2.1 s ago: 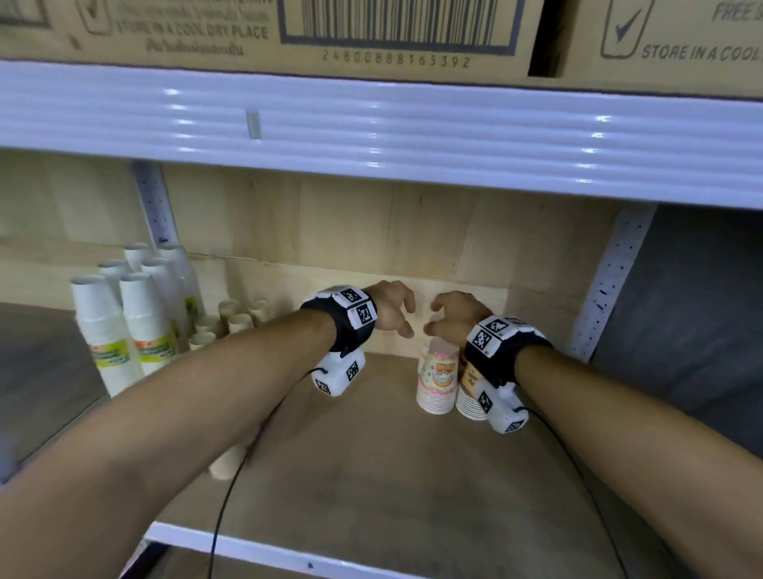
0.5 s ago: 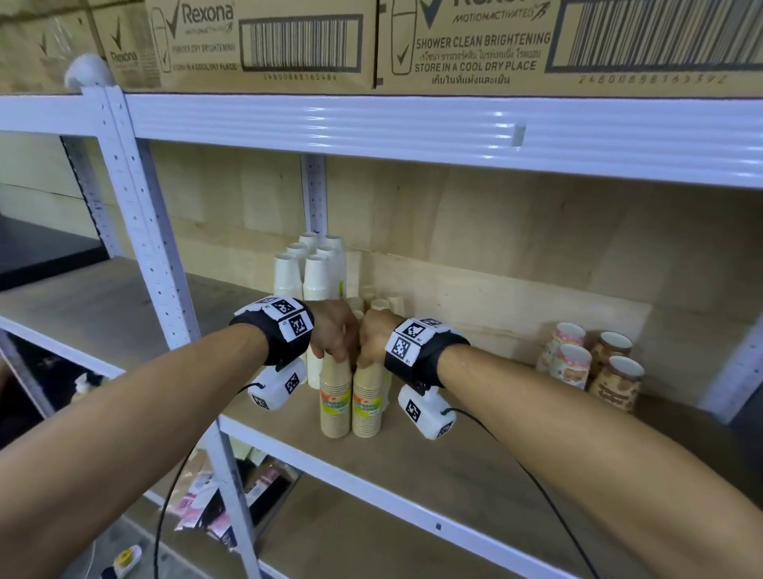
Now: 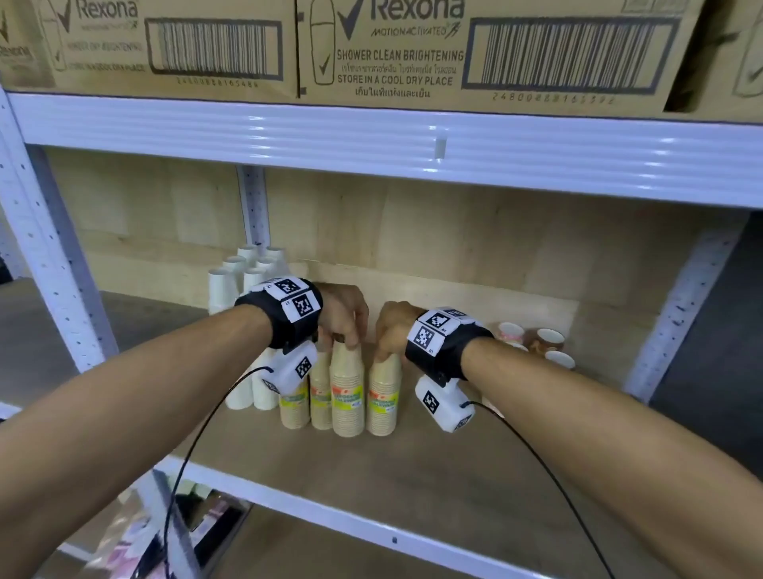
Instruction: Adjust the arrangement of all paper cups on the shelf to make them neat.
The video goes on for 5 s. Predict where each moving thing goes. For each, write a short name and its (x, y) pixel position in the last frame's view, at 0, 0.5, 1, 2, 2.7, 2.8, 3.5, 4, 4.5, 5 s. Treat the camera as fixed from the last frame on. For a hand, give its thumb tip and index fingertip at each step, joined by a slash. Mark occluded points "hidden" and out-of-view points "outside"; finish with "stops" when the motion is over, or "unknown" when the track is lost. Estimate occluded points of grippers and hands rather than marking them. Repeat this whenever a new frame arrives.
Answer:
brown paper cup stack: (347, 390) (403, 332) (415, 320) (408, 312) stops
brown paper cup stack: (384, 394) (439, 342) (439, 325) (430, 309) stops
brown paper cup stack: (293, 404) (293, 404) (293, 404) (293, 404) (293, 404) (293, 404) (284, 388) (319, 377) (367, 319) (384, 307)
brown paper cup stack: (321, 392) (321, 392) (321, 392) (321, 392) (321, 392) (321, 392) (318, 391) (356, 378) (417, 355) (430, 338)
left hand: (351, 346)/(357, 341) (409, 308)/(413, 301) (421, 301)/(427, 299) (411, 289)/(415, 277) (310, 311)/(314, 310) (299, 321)/(304, 320) (292, 356)/(297, 351) (329, 336)/(338, 332) (380, 297)/(384, 292) (395, 297)/(395, 293)
right hand: (376, 347)/(382, 339) (438, 321)/(446, 314) (443, 316)/(447, 307) (420, 292)/(430, 285) (320, 333)/(326, 326) (316, 341)/(323, 334) (311, 361)/(323, 353) (353, 348)/(361, 338) (420, 334)/(428, 326) (437, 328)/(444, 323)

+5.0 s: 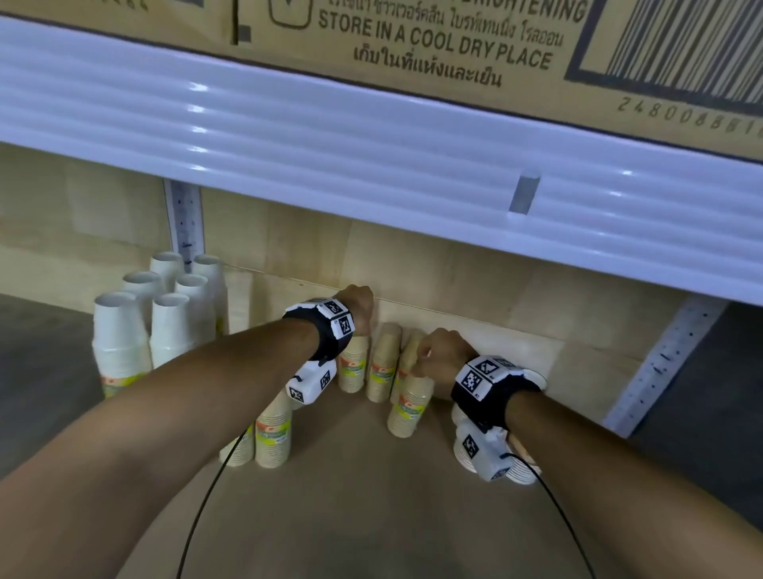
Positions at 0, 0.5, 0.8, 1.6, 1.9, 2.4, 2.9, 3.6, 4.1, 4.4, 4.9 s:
brown paper cup stack: (353, 363) (359, 357) (360, 354) (310, 413) stops
brown paper cup stack: (410, 404) (409, 390) (407, 386) (387, 414) stops
brown paper cup stack: (236, 448) (236, 448) (236, 448) (236, 448) (236, 448) (200, 452) (207, 449) (286, 418) (333, 387) (345, 379) (346, 381)
brown paper cup stack: (273, 432) (273, 432) (273, 432) (273, 432) (273, 432) (260, 439) (257, 443) (322, 424) (365, 395) (371, 385) (368, 387)
left hand: (362, 328)/(361, 322) (366, 325)/(363, 323) (365, 327)/(367, 326) (341, 312)/(344, 294) (286, 336)/(297, 324) (240, 380)/(241, 367) (242, 383)/(251, 368) (305, 367)/(316, 353) (346, 349)/(356, 339) (356, 345)/(365, 338) (361, 343)/(366, 336)
right hand: (411, 372)/(419, 365) (411, 362)/(415, 361) (409, 360)/(410, 357) (365, 346)/(368, 331) (305, 357)/(311, 343) (257, 388)/(257, 380) (265, 398)/(267, 384) (333, 373)/(337, 356) (376, 354)/(377, 341) stops

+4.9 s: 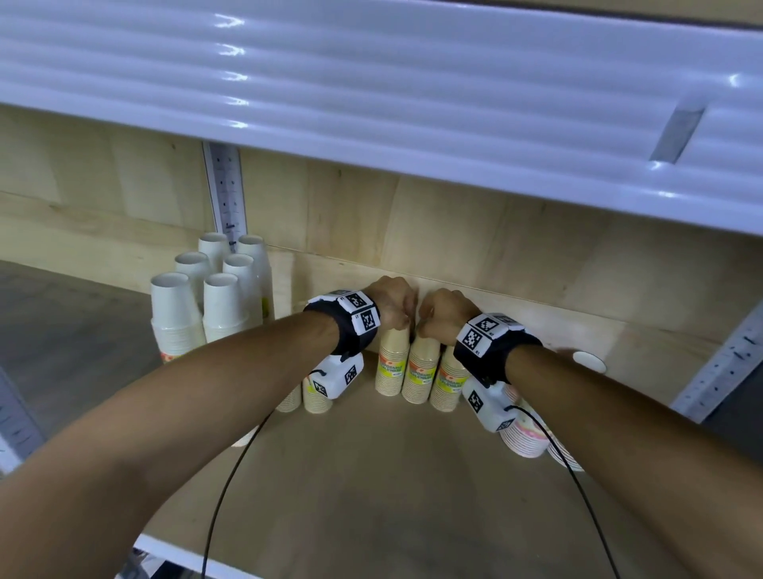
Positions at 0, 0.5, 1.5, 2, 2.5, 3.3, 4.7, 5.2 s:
brown paper cup stack: (420, 369) (451, 433) stops
brown paper cup stack: (288, 400) (288, 400) (285, 383) (302, 389) (360, 398) (388, 392) (382, 400) (382, 400)
brown paper cup stack: (317, 394) (317, 394) (317, 387) (338, 398) (396, 407) (421, 401) hidden hidden
left hand: (405, 323)/(409, 316) (353, 307)/(358, 287) (300, 322)/(296, 320) (311, 337)/(314, 328) (368, 337)/(373, 336) (399, 344)/(402, 337) (323, 313)/(321, 305) (317, 310)/(318, 312)
right hand: (419, 332)/(422, 324) (376, 312)/(374, 300) (314, 342)/(313, 336) (338, 344)/(339, 340) (393, 355)/(399, 337) (423, 362)/(425, 356) (333, 323)/(330, 303) (328, 328)/(328, 325)

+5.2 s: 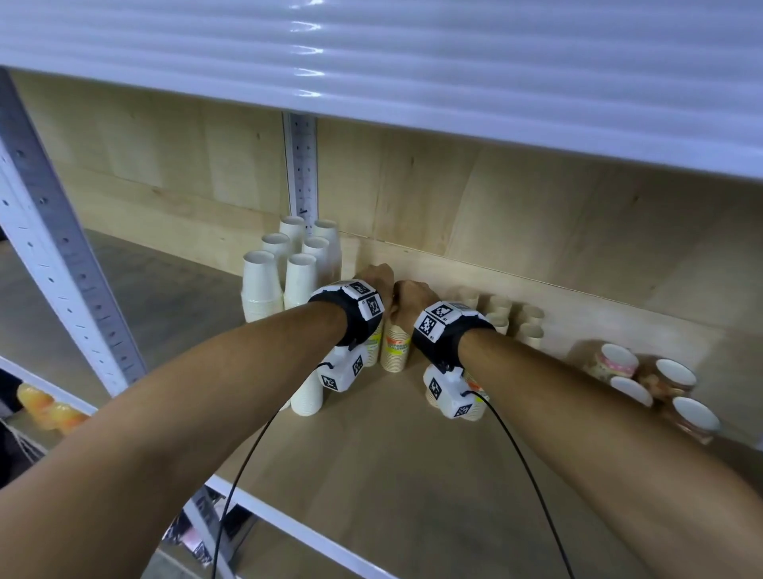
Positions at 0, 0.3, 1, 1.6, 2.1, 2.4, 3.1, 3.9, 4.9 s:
brown paper cup stack: (372, 344) (375, 355) (385, 390) (464, 409) (473, 405) stops
brown paper cup stack: (396, 344) (397, 343) (426, 394) (520, 422) (516, 401) stops
tall white paper cup stack: (263, 304) (263, 304) (263, 304) (263, 304) (263, 304) (263, 304) (263, 304) (263, 304) (256, 346)
tall white paper cup stack: (304, 334) (304, 334) (304, 334) (304, 334) (304, 334) (304, 334) (304, 334) (304, 334) (290, 356)
right hand: (392, 312)/(392, 310) (399, 314)/(399, 310) (425, 363)/(430, 344) (530, 392)/(533, 368) (537, 372)/(534, 360) (529, 367)/(528, 360) (503, 322)/(504, 304) (311, 272)/(320, 250) (300, 278)/(314, 258)

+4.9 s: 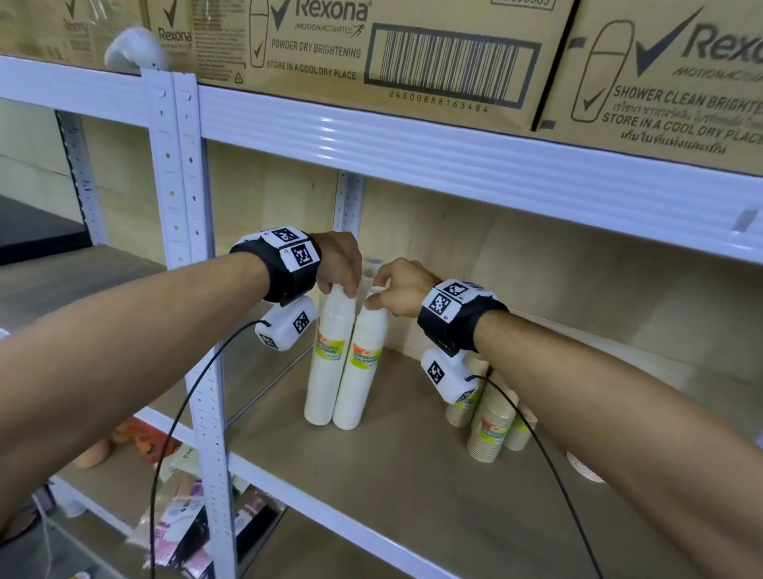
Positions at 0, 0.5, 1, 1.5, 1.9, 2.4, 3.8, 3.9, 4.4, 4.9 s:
tall white paper cup stack: (329, 353) (396, 331) (423, 318) (419, 319) (421, 316) (419, 313) (423, 268) stops
tall white paper cup stack: (362, 361) (429, 342) (448, 323) (443, 322) (443, 318) (443, 314) (450, 273) stops
tall white paper cup stack: (342, 277) (342, 277) (342, 277) (342, 277) (342, 277) (342, 277) (327, 334) (325, 334) (324, 336) (364, 334)
tall white paper cup stack: (377, 287) (377, 287) (377, 287) (377, 287) (377, 287) (377, 287) (354, 336) (351, 335) (351, 336) (392, 341)
left hand: (355, 294)/(355, 285) (415, 274)/(415, 266) (436, 272)/(438, 261) (434, 270)/(435, 258) (436, 266)/(441, 257) (434, 259)/(438, 245) (347, 274)/(343, 267) (341, 280)/(338, 267) (340, 276)/(337, 261) (382, 276)/(387, 267)
right hand: (368, 300)/(374, 286) (429, 289)/(437, 274) (449, 281)/(458, 271) (449, 276)/(456, 270) (453, 271)/(457, 263) (454, 269)/(462, 257) (354, 276)/(366, 267) (353, 281)/(361, 271) (360, 280)/(365, 267) (397, 285)/(405, 277)

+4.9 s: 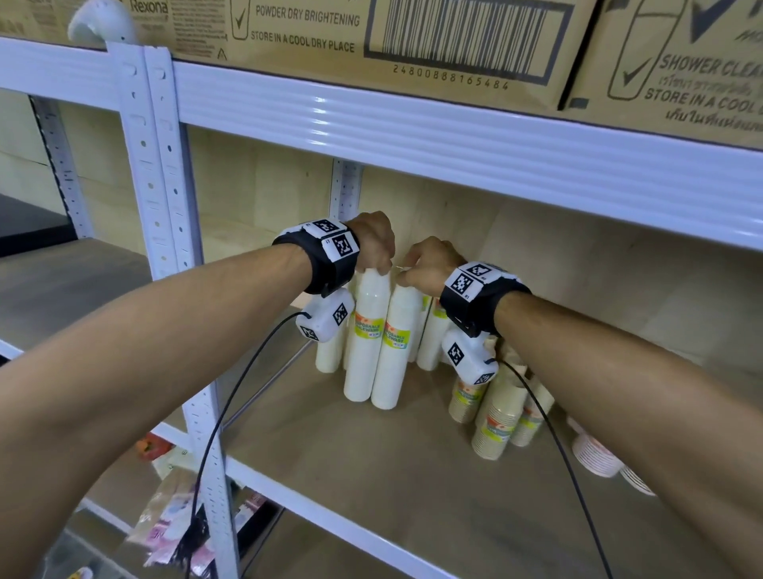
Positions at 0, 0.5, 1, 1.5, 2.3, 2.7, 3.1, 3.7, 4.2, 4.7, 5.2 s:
tall white paper cup stack: (366, 335) (409, 322) (413, 318) (413, 315) (405, 325) (405, 325) (405, 325) (405, 325) (405, 325) hidden hidden
tall white paper cup stack: (396, 343) (437, 331) (439, 324) (437, 320) (426, 334) (426, 334) (426, 334) (426, 334) (426, 334) hidden hidden
tall white paper cup stack: (329, 352) (329, 352) (329, 352) (329, 352) (329, 352) (334, 312) (334, 314) (335, 318) (365, 330) (400, 332) (403, 334)
tall white paper cup stack: hidden (375, 310) (375, 310) (375, 310) (375, 310) (365, 294) (363, 295) (363, 304) (396, 337) (438, 341) (438, 337)
left hand: (383, 271)/(388, 261) (424, 266)/(434, 252) (426, 269)/(435, 258) (424, 267)/(432, 262) (394, 230)/(395, 213) (363, 249)/(357, 220) (350, 258)/(351, 240) (353, 261)/(356, 244) (386, 269)/(391, 252) (418, 276)/(428, 261) (420, 281)/(430, 266)
right hand: (399, 280)/(407, 272) (442, 279)/(447, 268) (446, 277)/(449, 267) (447, 272)/(448, 264) (408, 243)/(413, 223) (364, 251)/(373, 221) (366, 258)/(362, 243) (375, 260)/(369, 250) (408, 273)/(404, 259) (441, 282)/(434, 271) (444, 286)/(437, 276)

